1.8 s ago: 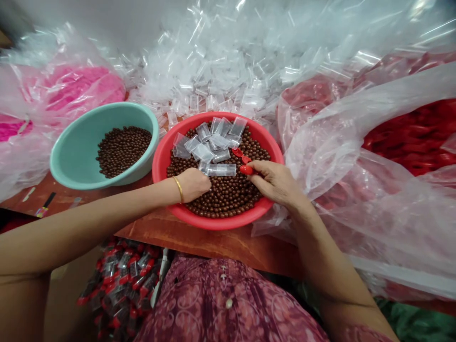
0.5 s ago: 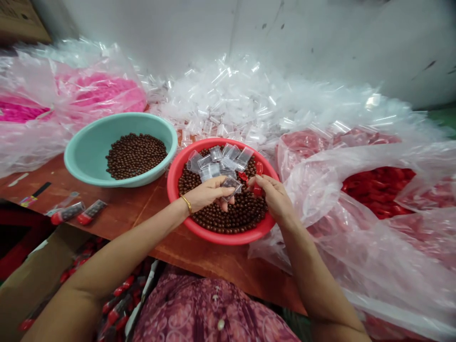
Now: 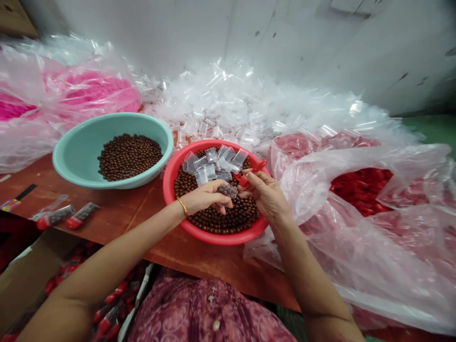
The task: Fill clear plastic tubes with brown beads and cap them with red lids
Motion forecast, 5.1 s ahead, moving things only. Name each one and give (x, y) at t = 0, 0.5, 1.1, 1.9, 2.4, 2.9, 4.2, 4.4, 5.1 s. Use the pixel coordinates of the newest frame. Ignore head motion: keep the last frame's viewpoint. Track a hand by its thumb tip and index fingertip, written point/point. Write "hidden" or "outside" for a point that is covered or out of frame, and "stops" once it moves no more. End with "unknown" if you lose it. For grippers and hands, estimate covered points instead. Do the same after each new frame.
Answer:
clear plastic tube: (228, 191) (222, 188) (222, 190) (217, 197) hidden hidden hidden hidden hidden
red lid: (259, 167) (232, 180) (230, 187) (224, 195) hidden hidden hidden hidden hidden
clear plastic tube: hidden hidden hidden hidden hidden hidden (213, 210) (216, 205) (230, 187)
left hand: (232, 201)/(231, 196) (231, 199)/(227, 193) (228, 205)/(229, 198) (221, 201)/(216, 198) (123, 214)/(124, 213) (194, 188)/(198, 185) (207, 207)/(210, 208) (222, 208)/(224, 210) (236, 201)/(232, 186)
right hand: (246, 174)/(243, 173) (233, 186)/(229, 176) (239, 190)/(229, 186) (256, 164)/(232, 167) (245, 183)/(246, 184) (243, 180)/(242, 176) (243, 182)/(249, 182) (241, 180)/(241, 180) (243, 182)/(240, 179)

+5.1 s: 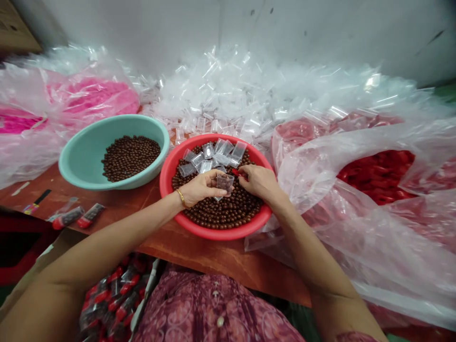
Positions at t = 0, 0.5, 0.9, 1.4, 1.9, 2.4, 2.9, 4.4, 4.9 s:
clear plastic tube: (224, 181) (220, 180) (215, 176) (213, 178) (221, 186) (219, 189) (219, 189) hidden hidden
red lid: (236, 173) (237, 165) (233, 171) (224, 176) (218, 167) (205, 170) (217, 187) hidden hidden
left hand: (230, 196)/(227, 181) (229, 190)/(227, 178) (227, 186)/(222, 176) (229, 187)/(219, 179) (225, 197)/(226, 188) (224, 200)/(222, 195) (223, 202)/(218, 201) unknown
right hand: (241, 176)/(239, 173) (241, 169)/(237, 166) (240, 173)/(236, 171) (225, 182)/(226, 180) (219, 172)/(232, 179) (209, 173)/(224, 181) (220, 152)/(208, 160) unknown

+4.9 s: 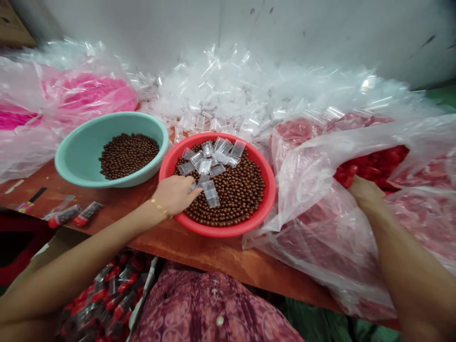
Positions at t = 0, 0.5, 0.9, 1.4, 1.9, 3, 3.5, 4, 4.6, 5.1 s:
handful of red lids: hidden hidden (245, 150) (234, 162) stops
clear plastic tube: hidden hidden hidden (210, 172) (216, 160) hidden (223, 181) (219, 181) (215, 191) (219, 200)
red lid: hidden hidden hidden hidden hidden (236, 171) (241, 167) (233, 175) (222, 186) (227, 199)
left hand: (199, 189)/(190, 189) (223, 187)/(209, 187) (215, 178)/(207, 185) (207, 160)/(204, 168) (217, 164)/(211, 172) (225, 196)/(226, 192) (229, 189)/(227, 183) (222, 188)/(227, 180) (225, 198)/(223, 191) (223, 210)/(219, 205)

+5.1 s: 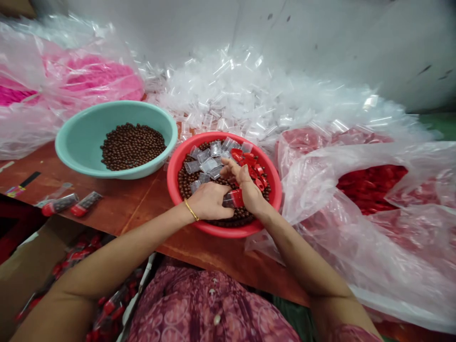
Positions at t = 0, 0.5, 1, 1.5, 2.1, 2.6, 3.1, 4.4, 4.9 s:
clear plastic tube: (228, 199) (229, 199) (124, 215) (210, 205) (220, 197) (185, 200) hidden hidden hidden
red lid: (237, 199) (238, 198) (134, 206) (216, 197) (222, 189) (189, 190) hidden hidden hidden
red lid: hidden hidden hidden hidden hidden hidden (237, 181) (256, 169) (260, 168)
left hand: (232, 210)/(227, 204) (237, 207)/(230, 204) (155, 212)/(143, 215) (213, 212)/(213, 206) (228, 205)/(221, 182) (192, 201)/(186, 174) (128, 220)/(127, 214) (236, 185)/(237, 179) (242, 189)/(244, 181)
right hand: (245, 166)/(220, 161) (258, 156)/(222, 151) (233, 184)/(230, 177) (210, 210)/(208, 183) (216, 211)/(218, 187) (220, 208)/(226, 172) (244, 183)/(243, 181) (255, 175)/(251, 173) (257, 174)/(253, 169)

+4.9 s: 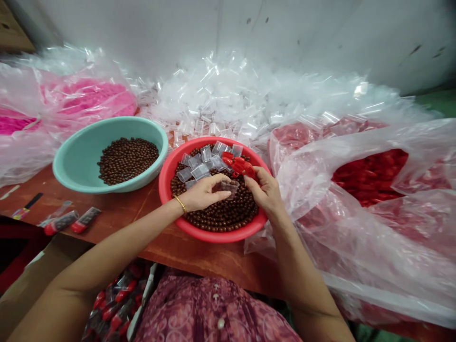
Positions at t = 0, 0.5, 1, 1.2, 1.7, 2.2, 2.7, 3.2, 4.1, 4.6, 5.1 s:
clear plastic tube: (229, 186) (226, 192) (224, 186) (224, 183) (219, 186) (225, 198) (224, 201) hidden hidden hidden hidden
red lid: (248, 170) (242, 189) (238, 170) (233, 177) (226, 182) (234, 196) (233, 198) hidden hidden hidden hidden
red lid: hidden hidden hidden hidden hidden hidden hidden hidden (249, 180) (246, 177) (255, 169)
left hand: (231, 193)/(233, 185) (234, 203)/(230, 198) (232, 194)/(228, 190) (229, 191)/(227, 189) (223, 195)/(221, 191) (225, 208)/(224, 202) (224, 206)/(221, 200) (101, 233)/(99, 228) (220, 192)/(215, 191) (224, 196)/(224, 197) (228, 193)/(226, 179)
right hand: (245, 177)/(242, 172) (236, 196)/(233, 189) (243, 179)/(234, 172) (236, 185)/(228, 173) (231, 194)/(223, 176) (239, 159)/(217, 159) (251, 159)/(218, 158) (246, 183)/(253, 182) (250, 183)/(252, 182) (252, 181)/(251, 183) (258, 175)/(254, 173)

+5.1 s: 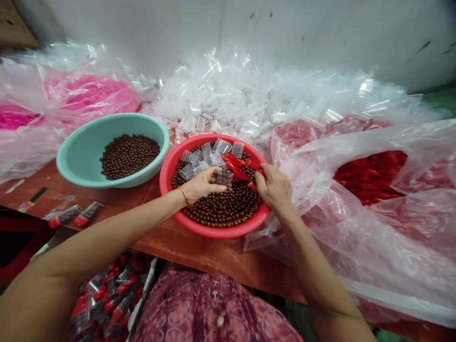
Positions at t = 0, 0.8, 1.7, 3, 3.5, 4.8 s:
clear plastic tube: (222, 178) (218, 184) (219, 180) (216, 188) (225, 202) hidden
red lid: (255, 166) (234, 169) (238, 178) (222, 185) (233, 200) hidden
left hand: (228, 189)/(226, 176) (225, 195)/(223, 184) (223, 189)/(224, 182) (224, 197)/(221, 190) (228, 212)/(223, 208) (192, 191)/(197, 194)
right hand: (258, 172)/(254, 170) (227, 178)/(224, 174) (230, 182)/(234, 180) (229, 196)/(217, 177) (238, 156)/(215, 160) (239, 176)/(239, 175)

